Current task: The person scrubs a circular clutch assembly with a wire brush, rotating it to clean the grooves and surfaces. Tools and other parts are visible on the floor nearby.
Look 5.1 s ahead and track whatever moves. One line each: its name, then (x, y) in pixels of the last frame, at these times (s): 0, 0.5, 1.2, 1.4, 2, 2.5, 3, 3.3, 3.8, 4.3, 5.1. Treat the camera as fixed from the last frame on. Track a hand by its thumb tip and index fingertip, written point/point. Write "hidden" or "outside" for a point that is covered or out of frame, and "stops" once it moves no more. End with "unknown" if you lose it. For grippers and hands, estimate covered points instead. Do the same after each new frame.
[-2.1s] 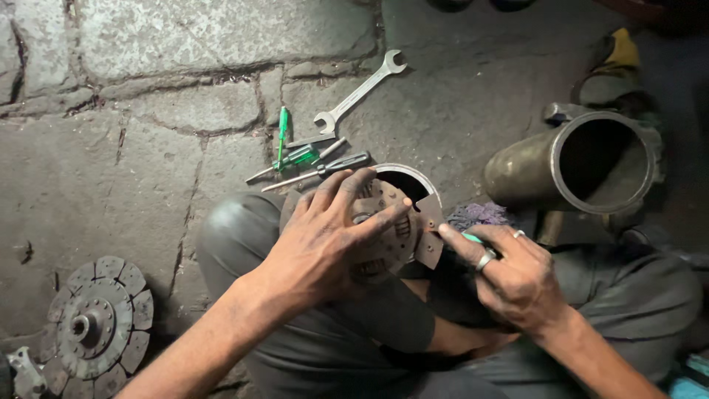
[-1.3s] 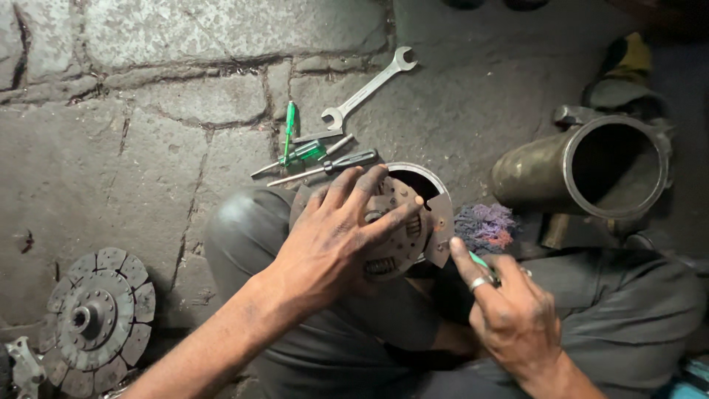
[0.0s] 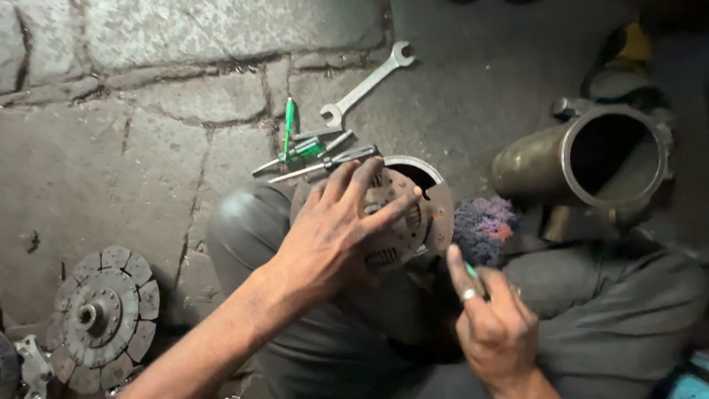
rusty clutch plate with springs: (373, 218) (374, 219) (374, 218) (372, 218) (373, 216) (374, 219) (375, 220) (374, 221) (379, 227) (388, 220) (391, 209)
thin green-handled scraping tool: (473, 274) (478, 271) (481, 269) (481, 264) (486, 237) (489, 229) (489, 232) (489, 234) (475, 281) (458, 292) (463, 292)
left hand: (372, 276)/(416, 189) (371, 282)/(419, 191) (371, 282)/(418, 189) (373, 275)/(418, 189) (369, 277)/(418, 190) (370, 256)/(419, 195) (363, 244)/(416, 192) (366, 256)/(417, 193) (376, 289)/(404, 180) (392, 278)/(409, 168) (422, 266)/(393, 158)
right hand: (485, 290)/(452, 245) (482, 283)/(452, 242) (472, 278)/(452, 246) (477, 279)/(455, 247) (480, 258)/(456, 228) (477, 248)/(461, 220) (475, 240)/(460, 206) (472, 245)/(457, 210) (468, 279)/(460, 250) (453, 286)/(441, 257) (455, 283)/(450, 251)

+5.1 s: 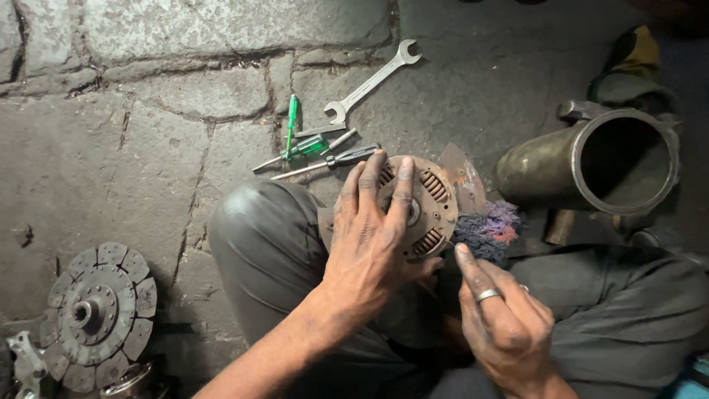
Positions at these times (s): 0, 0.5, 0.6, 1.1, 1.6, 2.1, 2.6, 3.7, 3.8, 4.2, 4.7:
thin green-handled scraping tool: (474, 294) (470, 299) (465, 301) (465, 291) (457, 296) (464, 295) (454, 294) (469, 288) (461, 296) (465, 294) (469, 291)
left hand: (431, 267)/(407, 157) (415, 266)/(401, 158) (416, 268)/(396, 162) (401, 276)/(392, 170) (402, 273)/(384, 168) (406, 276)/(384, 172) (404, 272)/(385, 171) (409, 267)/(381, 174) (407, 264)/(384, 171) (410, 265)/(381, 173) (404, 267)/(384, 172)
right hand: (465, 284)/(462, 252) (464, 284)/(456, 250) (460, 288)/(454, 254) (458, 283)/(449, 255) (448, 288)/(442, 262) (454, 282)/(448, 257) (445, 284)/(441, 256) (454, 282)/(454, 255) (450, 289)/(446, 260) (455, 284)/(451, 258) (459, 284)/(455, 256)

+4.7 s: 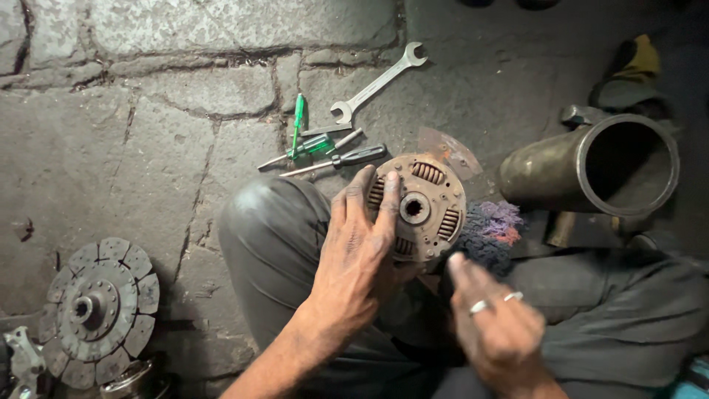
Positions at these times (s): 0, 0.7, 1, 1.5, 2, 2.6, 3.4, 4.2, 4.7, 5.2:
thin green-handled scraping tool: (474, 292) (471, 296) (464, 295) (473, 291) (478, 295) (481, 291) (482, 291) (493, 293) (488, 292) (484, 293)
left hand: (410, 267)/(391, 172) (428, 166)/(407, 96) (448, 177)/(430, 122) (440, 176)/(417, 125) stops
right hand: (464, 284)/(461, 257) (459, 290)/(452, 260) (459, 284)/(453, 262) (458, 286)/(453, 254) (471, 285)/(463, 258) (472, 281)/(465, 251) (475, 287)/(465, 257) (482, 282)/(472, 252) (476, 283)/(467, 254) (474, 284)/(467, 254)

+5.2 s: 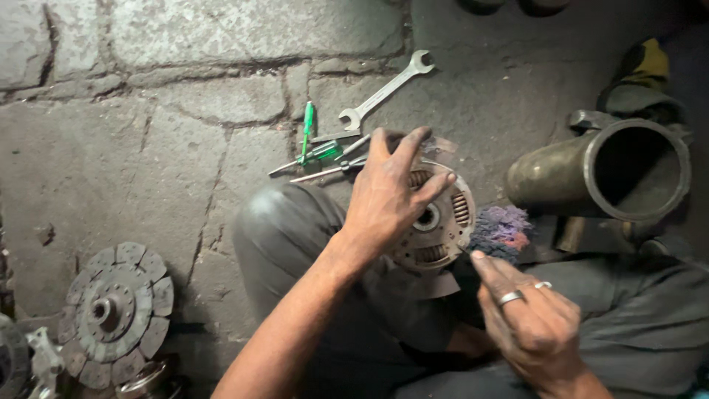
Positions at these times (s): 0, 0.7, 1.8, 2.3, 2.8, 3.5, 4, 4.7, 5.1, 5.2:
thin green-handled scraping tool: (495, 293) (488, 293) (494, 286) (488, 288) (494, 287) (489, 299) (489, 312) (506, 305) (492, 317) (498, 312)
left hand: (451, 178)/(426, 127) (451, 176)/(425, 125) (453, 175)/(429, 125) (454, 174)/(428, 125) (453, 177)/(429, 127) (434, 169)/(403, 127) (422, 166)/(389, 130) stops
right hand: (486, 284)/(478, 253) (480, 276)/(476, 251) (480, 283)/(474, 255) (482, 288)/(470, 259) (476, 295)/(472, 263) (482, 300)/(472, 270) (480, 312)/(475, 282) (489, 301)/(487, 276) (484, 305)/(497, 306) (489, 306)/(490, 300)

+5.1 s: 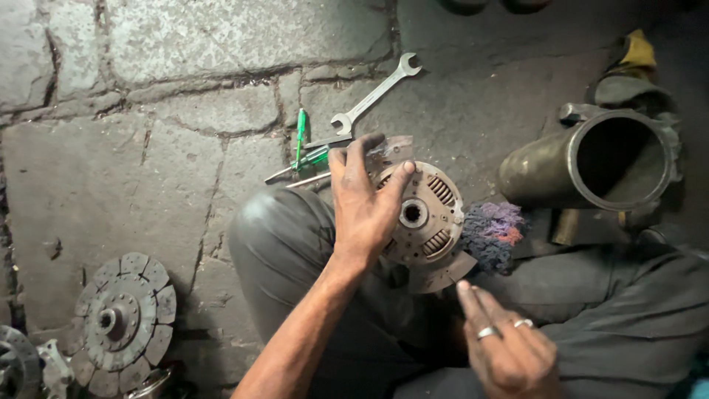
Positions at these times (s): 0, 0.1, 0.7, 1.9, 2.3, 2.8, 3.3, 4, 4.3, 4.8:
thin green-handled scraping tool: (483, 313) (490, 308) (491, 305) (475, 324) (482, 320) (484, 322) (489, 306) (482, 302) (492, 288) (484, 290)
right hand: (475, 301)/(487, 302) (481, 302)/(481, 296) (481, 301)/(472, 276) (470, 315)/(461, 291) (478, 309)/(473, 287) (476, 305)/(480, 305) (484, 302)/(476, 273) (475, 288)/(468, 265) (476, 284)/(472, 257) (477, 286)/(471, 260)

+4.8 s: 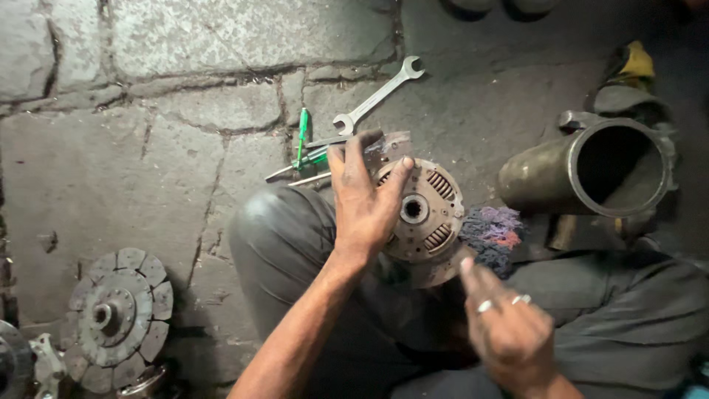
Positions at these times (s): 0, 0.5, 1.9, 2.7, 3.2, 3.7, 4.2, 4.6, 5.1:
rusty clutch plate with springs: (413, 208) (415, 210) (412, 210) (407, 202) (407, 202) (393, 195) stops
thin green-handled scraping tool: (484, 294) (480, 302) (496, 300) (490, 323) (484, 296) (497, 295) (490, 275) (476, 285) (483, 278)
left hand: (407, 165)/(375, 135) (408, 162)/(374, 133) (407, 164)/(375, 134) (387, 159)/(350, 137) (380, 160)/(345, 147) (333, 154)/(331, 145) (344, 151)/(336, 145) stops
right hand: (477, 290)/(471, 263) (475, 289)/(462, 262) (483, 291)/(481, 267) (486, 295)/(476, 276) (477, 283)/(469, 255) (477, 281)/(476, 258) (478, 263)/(475, 238) (467, 273)/(458, 248) (470, 270)/(479, 262)

